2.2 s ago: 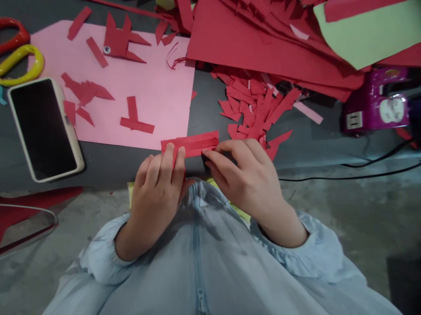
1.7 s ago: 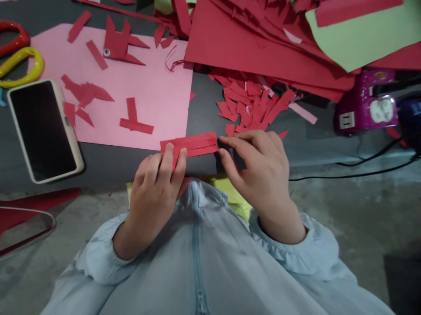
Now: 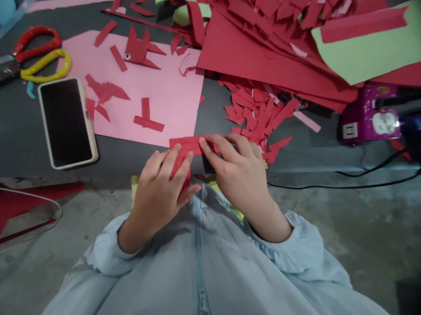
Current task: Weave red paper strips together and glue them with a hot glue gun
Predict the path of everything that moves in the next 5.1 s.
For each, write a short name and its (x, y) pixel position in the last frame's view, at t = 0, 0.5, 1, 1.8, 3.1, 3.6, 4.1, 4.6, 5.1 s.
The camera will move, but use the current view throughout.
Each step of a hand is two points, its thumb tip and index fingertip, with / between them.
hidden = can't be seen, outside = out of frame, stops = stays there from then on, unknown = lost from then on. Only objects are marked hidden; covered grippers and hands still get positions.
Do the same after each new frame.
left hand: (195, 184)/(191, 156) (158, 172)/(168, 153) (181, 143)/(189, 139) (188, 135)/(190, 139) (186, 183)/(191, 185) (184, 187)/(188, 189) (183, 188)/(187, 191) (182, 195)/(187, 190) (171, 179)/(181, 164)
right hand: (215, 158)/(200, 143) (215, 159)/(199, 143) (212, 159)/(199, 143) (212, 157)/(199, 142) (211, 158)/(202, 141) (213, 158)/(201, 142) (212, 165)/(196, 147) (210, 171)/(187, 153) (212, 171)/(190, 153)

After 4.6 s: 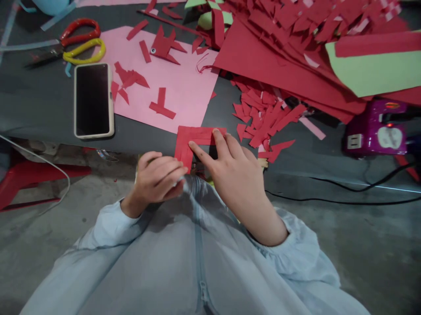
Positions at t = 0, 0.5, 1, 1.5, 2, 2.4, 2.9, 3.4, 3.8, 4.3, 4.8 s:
woven red paper strips: (192, 137) (192, 137) (192, 137) (193, 138) (192, 138) (193, 137) (198, 137) (198, 136) (199, 134) (199, 127) (200, 124)
left hand: (181, 177)/(187, 173) (174, 161)/(185, 150) (177, 165)/(187, 155) (177, 166)/(186, 157) (177, 167)/(186, 156) (182, 158)/(188, 144) (186, 153)/(195, 136) (185, 152)/(196, 136) (185, 149)/(195, 135) (193, 140)/(192, 133) (195, 134)/(190, 134)
right hand: (211, 159)/(192, 141) (213, 160)/(194, 141) (215, 161)/(195, 142) (216, 162)/(196, 147) (214, 162)/(194, 146) (214, 161)/(194, 145) (214, 162)/(195, 145) (240, 165)/(225, 155) (268, 155)/(257, 146) outside outside

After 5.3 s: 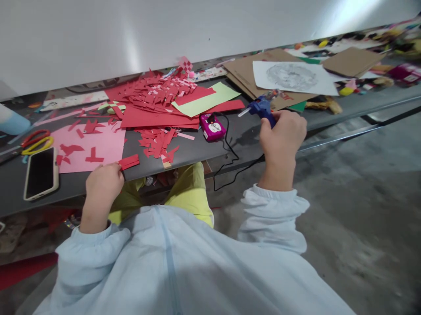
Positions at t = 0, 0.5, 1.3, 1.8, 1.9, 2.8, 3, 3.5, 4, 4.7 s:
blue hot glue gun: (262, 107) (194, 116) (158, 133) (170, 133) (169, 134) (163, 144) (165, 146) (149, 137) (132, 135) (127, 134)
left hand: (118, 171)/(121, 173) (119, 176)/(123, 173) (125, 181)/(129, 165) (124, 183)/(129, 170) stops
right hand: (262, 122)/(270, 117) (201, 132)/(205, 125) (165, 143)/(168, 137) (171, 148)/(175, 143) unknown

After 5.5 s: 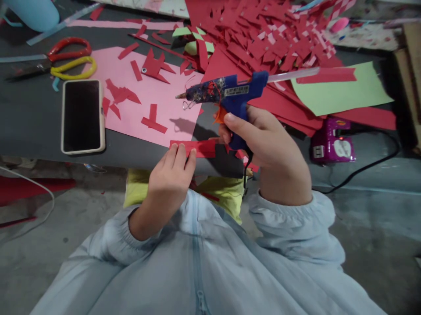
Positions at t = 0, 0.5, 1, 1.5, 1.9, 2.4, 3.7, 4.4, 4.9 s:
blue hot glue gun: (230, 93) (219, 94) (210, 96) (210, 92) (208, 88) (203, 86) (214, 109) (214, 112) (269, 98)
left hand: (185, 167)/(192, 152) (188, 169)/(195, 153) (188, 168)/(197, 153) (184, 170)/(187, 154) (185, 169)/(189, 153) (184, 169)/(188, 154) (180, 169)/(186, 153) (178, 169)/(184, 159) (180, 172)/(186, 158)
right hand: (219, 115)/(226, 128) (211, 114)/(218, 125) (205, 115)/(209, 127) (206, 109)/(205, 122) (201, 105)/(202, 117) (195, 103)/(196, 116) (208, 127)/(212, 144) (209, 130)/(213, 145) (250, 123)/(252, 137)

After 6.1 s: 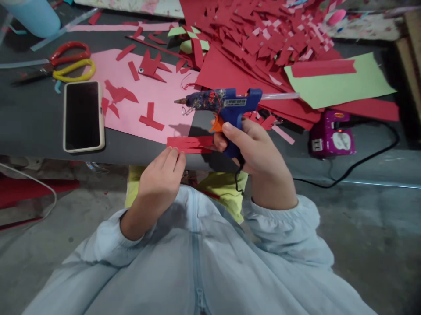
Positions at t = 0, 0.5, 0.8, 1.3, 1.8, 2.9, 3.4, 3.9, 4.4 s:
blue hot glue gun: (230, 104) (231, 97) (265, 113) (231, 146) (225, 147) (220, 147) (218, 148) (218, 150) (214, 153)
left hand: (178, 168)/(182, 155) (179, 167)/(185, 149) (178, 167)/(184, 149) (178, 167)/(181, 148) (177, 166)/(182, 146) stops
right hand: (222, 123)/(222, 133) (223, 120)/(218, 133) (249, 136)/(252, 153) (224, 163)/(230, 174) (219, 163)/(229, 174) (216, 163)/(222, 163) (215, 164)/(220, 161) (216, 166)/(224, 171) (216, 166)/(220, 169)

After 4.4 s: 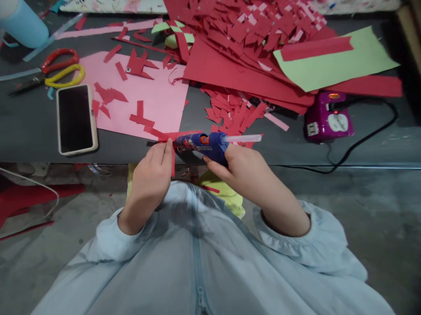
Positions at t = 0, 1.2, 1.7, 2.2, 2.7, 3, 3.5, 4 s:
blue hot glue gun: (205, 146) (215, 139) (220, 134) (205, 129) (201, 130) (201, 131) (196, 134) (196, 134)
left hand: (167, 163)/(172, 141) (166, 165)/(170, 141) (187, 165)/(172, 140) (201, 185)/(171, 141) stops
right hand: (207, 159)/(212, 161) (212, 155)/(218, 156) (225, 149)/(224, 130) (216, 143)/(212, 124) (210, 145)/(207, 128) (209, 146)/(208, 129) (208, 146)/(204, 132) (206, 147)/(204, 131)

